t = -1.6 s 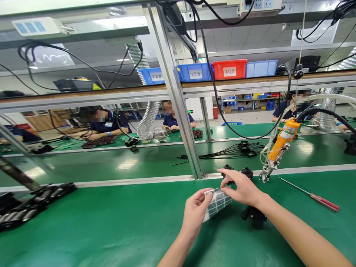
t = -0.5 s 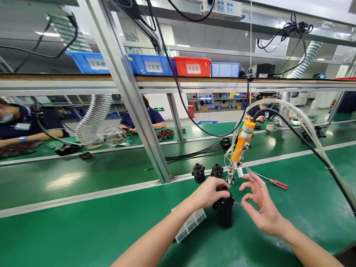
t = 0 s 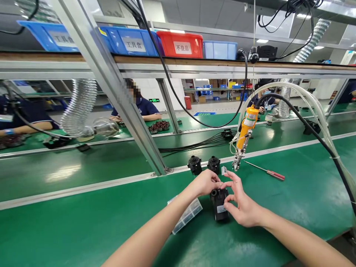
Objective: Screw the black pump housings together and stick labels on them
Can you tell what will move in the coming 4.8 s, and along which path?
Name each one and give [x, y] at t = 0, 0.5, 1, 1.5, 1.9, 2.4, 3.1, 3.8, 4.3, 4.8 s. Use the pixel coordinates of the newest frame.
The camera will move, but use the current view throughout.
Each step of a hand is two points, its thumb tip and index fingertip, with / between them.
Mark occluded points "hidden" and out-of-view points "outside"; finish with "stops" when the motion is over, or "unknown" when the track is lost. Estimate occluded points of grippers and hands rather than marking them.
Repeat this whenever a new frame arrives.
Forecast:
black pump housing: [214, 165] [214, 165] [214, 165] [214, 167] [213, 186] [212, 185] [213, 185] [216, 185] [203, 197] [203, 197]
black pump housing: [195, 165] [195, 165] [195, 165] [195, 165] [195, 165] [195, 165] [195, 165] [195, 166] [194, 171] [193, 175]
small silver label: [224, 171] [224, 169] [226, 172] [224, 178] [220, 162] [216, 163] [216, 164] [218, 164] [200, 173] [194, 177]
left hand: [225, 186]/[221, 187] [229, 185]/[222, 188] [226, 186]/[221, 190] [216, 161]/[217, 157] [215, 171]/[216, 172] [214, 171]/[216, 170] [213, 170]/[216, 170] [201, 159]/[202, 156] unknown
right hand: [226, 204]/[228, 174] [226, 203]/[227, 173] [223, 206]/[225, 179] [221, 224]/[227, 190] [221, 182]/[222, 165] [217, 186]/[218, 167] [218, 185]/[218, 168] [216, 197]/[218, 166] [204, 172]/[205, 173] [196, 175]/[198, 178]

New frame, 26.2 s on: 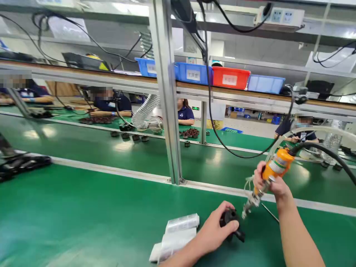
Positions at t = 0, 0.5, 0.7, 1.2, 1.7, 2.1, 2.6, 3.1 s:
black pump housing: [231, 222] [235, 221] [234, 222] [235, 221] [235, 222] [241, 225] stops
orange electric screwdriver: [274, 171] [308, 156] [302, 155] [273, 156] [282, 159] [346, 180] [293, 169] [268, 166]
left hand: [235, 224]/[235, 211] [241, 221]/[238, 212] [238, 220]/[236, 211] [240, 220]/[240, 209] [241, 233]/[239, 209] [244, 243]/[247, 213] [245, 241]/[246, 220] [245, 241]/[249, 220]
right hand: [267, 175]/[257, 169] [280, 161]/[281, 156] [280, 161]/[277, 157] [251, 166]/[258, 165] [262, 163]/[267, 161] [345, 190]/[304, 170] [274, 175]/[270, 164] [245, 179]/[252, 174]

